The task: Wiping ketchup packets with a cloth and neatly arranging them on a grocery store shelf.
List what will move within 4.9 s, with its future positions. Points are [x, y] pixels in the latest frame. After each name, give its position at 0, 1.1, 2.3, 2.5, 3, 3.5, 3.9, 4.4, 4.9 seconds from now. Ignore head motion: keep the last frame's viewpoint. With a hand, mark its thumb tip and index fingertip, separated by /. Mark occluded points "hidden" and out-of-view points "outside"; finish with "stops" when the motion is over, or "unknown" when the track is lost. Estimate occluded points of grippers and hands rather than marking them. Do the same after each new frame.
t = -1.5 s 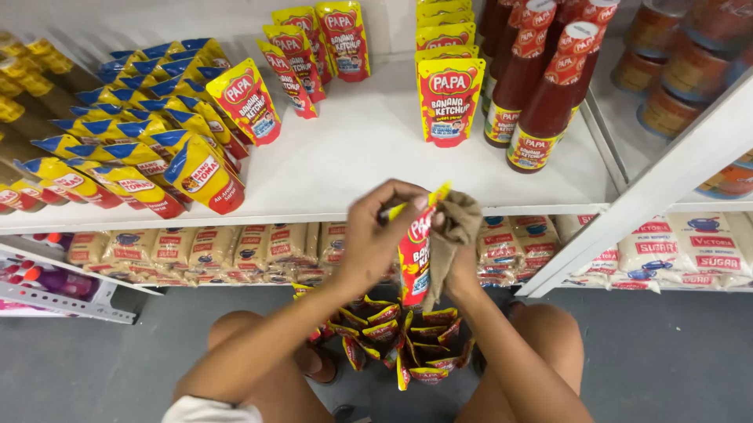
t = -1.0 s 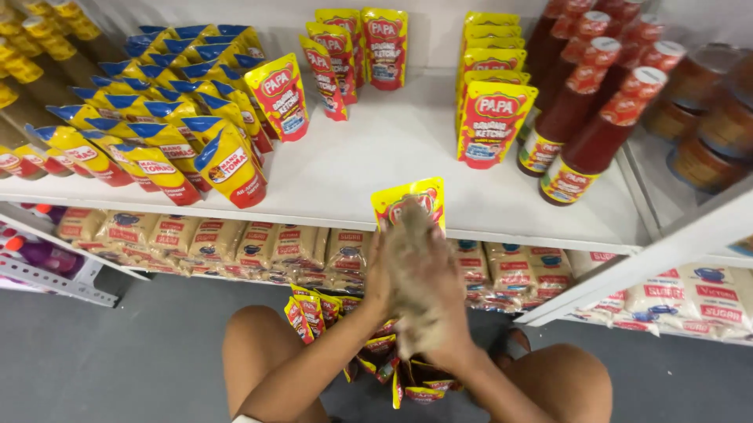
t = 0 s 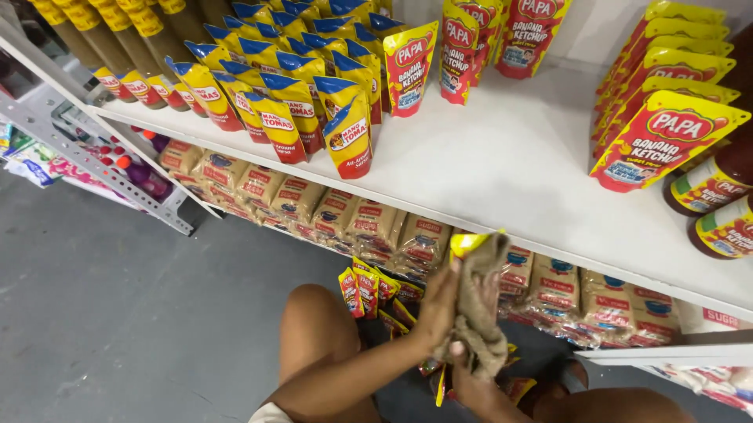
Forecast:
brown cloth: [480, 305] [570, 273] [626, 303] [608, 311] [631, 272] [586, 277] [511, 311] [503, 278] [455, 283]
Papa banana ketchup pouch: [467, 264] [509, 213] hidden hidden hidden [662, 153] stops
Papa banana ketchup pouch: hidden hidden hidden hidden hidden [452, 388] [459, 300] [437, 264] [439, 255]
left hand: [457, 268]/[483, 272] [514, 242]/[505, 215] unknown
right hand: [449, 316]/[443, 295] [560, 270]/[589, 247] [677, 283]/[685, 282] [662, 279]/[666, 295] [607, 261]/[674, 254] [577, 277]/[606, 257] [497, 305]/[495, 291] [492, 272]/[496, 255] [423, 306]/[428, 275]

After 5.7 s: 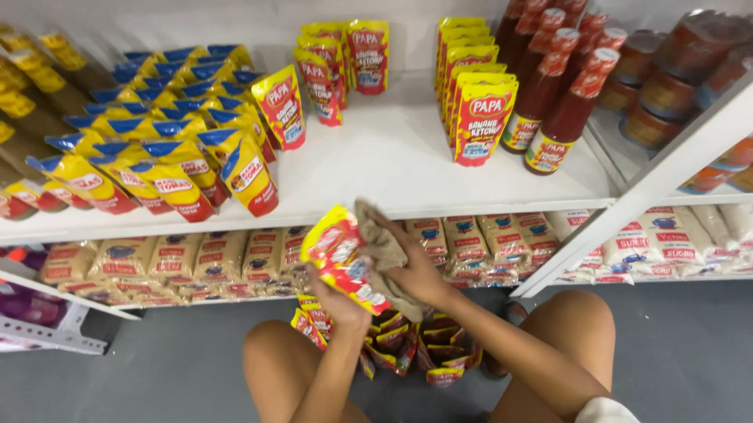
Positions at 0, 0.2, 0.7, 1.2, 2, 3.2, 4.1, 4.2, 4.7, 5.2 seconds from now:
brown cloth: [386, 256] [410, 286] [494, 236] [531, 198] [517, 192] [511, 193] [523, 192] [523, 193] [560, 201] [534, 214]
Papa banana ketchup pouch: [344, 261] [347, 256] [488, 168] [477, 139] [485, 135] [473, 139] [477, 134] [505, 145] stops
left hand: [307, 263]/[331, 239] [301, 267]/[317, 237] [484, 194]/[473, 184] [472, 157]/[463, 150] [481, 171]/[465, 148] [480, 164]/[445, 153] [478, 170]/[445, 146] [473, 164]/[442, 140] [406, 272]/[402, 251] [439, 364]/[444, 350]
right hand: [377, 272]/[375, 212] [396, 288]/[391, 233] [487, 223]/[491, 199] [526, 184]/[536, 174] [508, 184]/[524, 168] [503, 189]/[515, 167] [514, 180]/[527, 167] [515, 181]/[528, 168] [544, 192]/[558, 183] [534, 197]/[543, 193]

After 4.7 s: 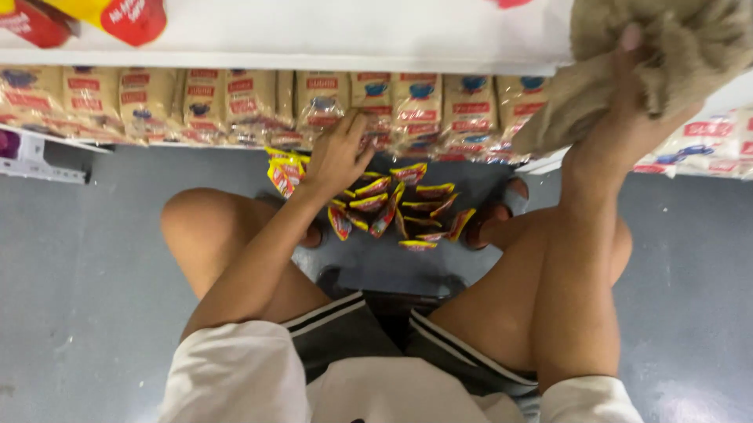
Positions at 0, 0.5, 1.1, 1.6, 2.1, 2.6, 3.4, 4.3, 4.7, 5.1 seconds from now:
brown cloth: [641, 65] [585, 86] [535, 74] [502, 115] [447, 187] [432, 180] [431, 57] [463, 57] stops
Papa banana ketchup pouch: hidden hidden [414, 250] [388, 232] [384, 201] [373, 149] [343, 23] [372, 59] stops
Papa banana ketchup pouch: hidden hidden hidden hidden [378, 139] [409, 116] hidden [423, 43] [423, 55] [425, 52]
left hand: [376, 148]/[372, 118] [411, 242]/[420, 228] [410, 245]/[409, 242] [392, 226]/[395, 219] [336, 149]/[353, 147] [351, 144]/[379, 133] [308, 17]/outside [342, 49]/[379, 38] [346, 53]/[384, 45] [346, 50]/[383, 43]
right hand: [621, 44]/[655, 26] [599, 54]/[617, 47] [525, 69]/[582, 53] [488, 108]/[517, 69] [427, 178]/[424, 174] [402, 164]/[406, 146] [429, 122]/[439, 28] outside outside outside

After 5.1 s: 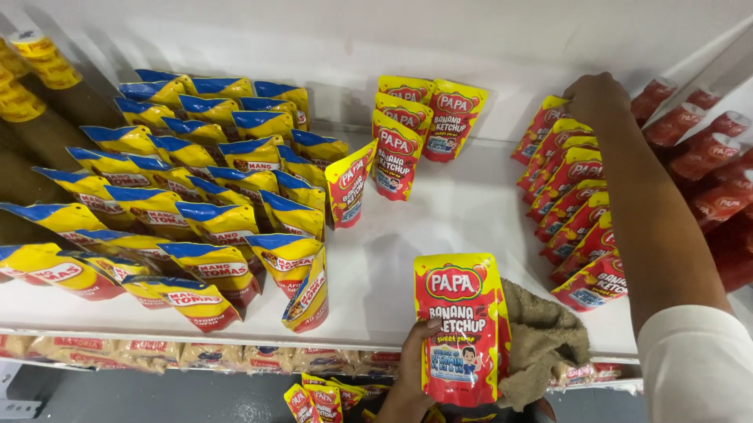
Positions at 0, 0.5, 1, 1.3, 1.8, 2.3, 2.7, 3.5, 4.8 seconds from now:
brown cloth: [541, 341] [534, 337] [534, 335] [537, 333] [531, 333] [534, 336] [533, 333] [525, 326] [521, 325]
Papa banana ketchup pouch: [458, 330] [455, 327] [455, 326] [456, 326] [453, 324] [454, 325] [454, 324] [446, 320] [445, 316]
Papa banana ketchup pouch: [505, 329] [498, 324] [498, 322] [499, 323] [497, 324] [499, 324] [498, 324] [490, 321] [488, 318]
Papa banana ketchup pouch: [557, 157] [557, 157] [557, 157] [557, 157] [557, 157] [558, 156] [560, 153] [585, 142] [585, 142]
left hand: [435, 319]/[460, 312] [434, 321]/[458, 311] [434, 317]/[458, 308] [434, 317]/[457, 308] [434, 317]/[457, 307] [434, 317]/[456, 306] [434, 317]/[455, 307] [428, 313]/[449, 301] [428, 309]/[446, 299]
right hand: [563, 108]/[565, 97] [566, 102]/[566, 75] [563, 132]/[561, 116] [565, 125]/[562, 111] [581, 148]/[566, 133] [588, 128]/[576, 121] [587, 132]/[575, 117] [592, 158]/[580, 137] [582, 153]/[568, 128]

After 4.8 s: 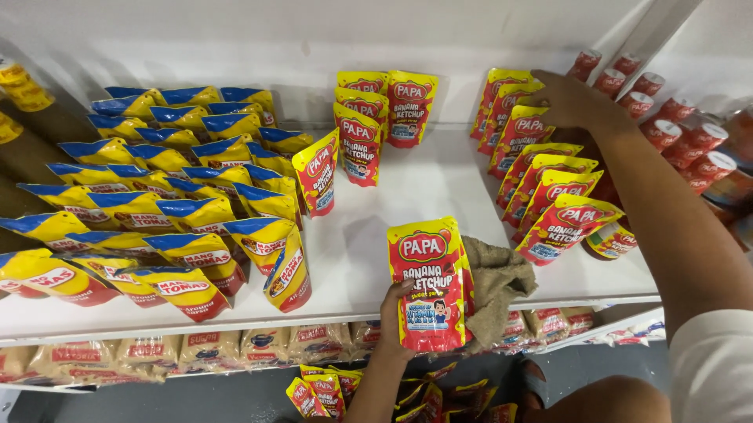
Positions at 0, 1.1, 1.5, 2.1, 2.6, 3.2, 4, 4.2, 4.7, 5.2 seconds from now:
brown cloth: [497, 284] [488, 281] [490, 277] [493, 278] [493, 276] [494, 273] [488, 269] [488, 266] [470, 342] [435, 380]
Papa banana ketchup pouch: [555, 197] [555, 197] [555, 197] [555, 197] [555, 197] [555, 197] [539, 167] [554, 168] [554, 168] hidden
Papa banana ketchup pouch: [565, 230] [565, 230] [565, 230] [565, 230] [565, 230] [565, 230] [554, 190] [564, 200] stops
Papa banana ketchup pouch: [427, 286] [425, 280] [425, 277] [427, 275] [427, 276] [428, 274] [425, 272] [423, 268] [420, 313] [397, 326]
Papa banana ketchup pouch: [467, 282] [462, 279] [463, 274] [465, 274] [463, 271] [467, 271] [461, 268] [459, 264] hidden hidden
Papa banana ketchup pouch: [541, 179] [541, 179] [541, 179] [539, 156] [535, 156] [553, 156] [553, 156] [553, 156] [553, 156] hidden
Papa banana ketchup pouch: [529, 165] [529, 165] [533, 160] [525, 137] [520, 136] [542, 137] [542, 137] [542, 137] [542, 137] hidden
Papa banana ketchup pouch: [521, 137] [541, 123] [541, 123] [541, 123] [541, 123] [541, 123] [541, 123] [541, 123] [541, 123] hidden
left hand: [410, 280]/[427, 270] [405, 275]/[418, 264] [404, 275]/[419, 263] [406, 273]/[423, 262] [408, 273]/[424, 261] [409, 273]/[424, 261] [404, 267]/[419, 255] [404, 266]/[416, 256] [392, 309]/[403, 290] [376, 349]/[376, 330]
right hand: [544, 120]/[529, 98] [563, 148]/[552, 139] [569, 153]/[557, 134] [560, 137]/[557, 121] [551, 136]/[552, 116] [586, 167]/[577, 150] [572, 163]/[559, 140] [583, 166]/[576, 132] [468, 341]/[471, 272] [447, 417]/[450, 357]

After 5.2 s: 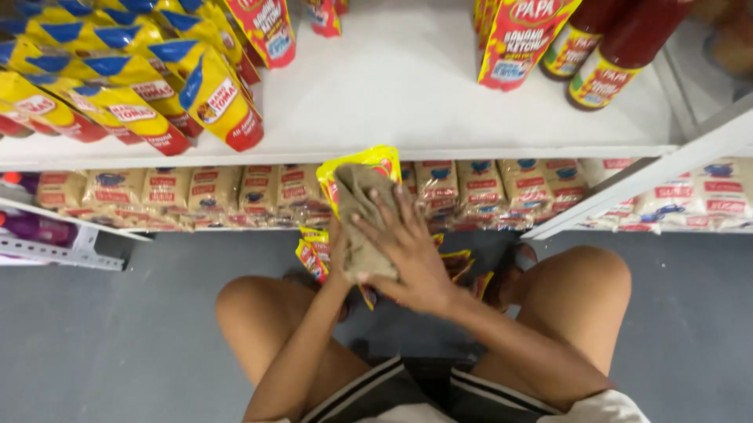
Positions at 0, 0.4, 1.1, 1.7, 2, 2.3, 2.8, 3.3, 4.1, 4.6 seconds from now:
brown cloth: [367, 223] [382, 238] [439, 214] [579, 146] [688, 141] [621, 136] [608, 133] [505, 154] [591, 144] [581, 151]
Papa banana ketchup pouch: [359, 194] [368, 204] [426, 229] [541, 171] [581, 47] [601, 28] [626, 9] stops
Papa banana ketchup pouch: hidden hidden [361, 209] [476, 225] [459, 130] [472, 79] [431, 64] [433, 165] [486, 64] [486, 75]
left hand: [347, 220]/[352, 206] [386, 237]/[380, 212] [376, 225]/[370, 216] [471, 223]/[462, 211] [464, 124]/[456, 111] [484, 68]/[477, 73] [439, 62]/[434, 55] [433, 177]/[443, 182] [496, 95]/[490, 75] [477, 118]/[465, 99]
right hand: [376, 255]/[382, 204] [373, 277]/[375, 225] [423, 220]/[437, 176] [555, 159]/[591, 124] [682, 130]/[719, 118] [617, 124]/[643, 109] [597, 137]/[622, 116] [467, 186]/[519, 127] [592, 123]/[610, 108] [589, 126]/[606, 109]

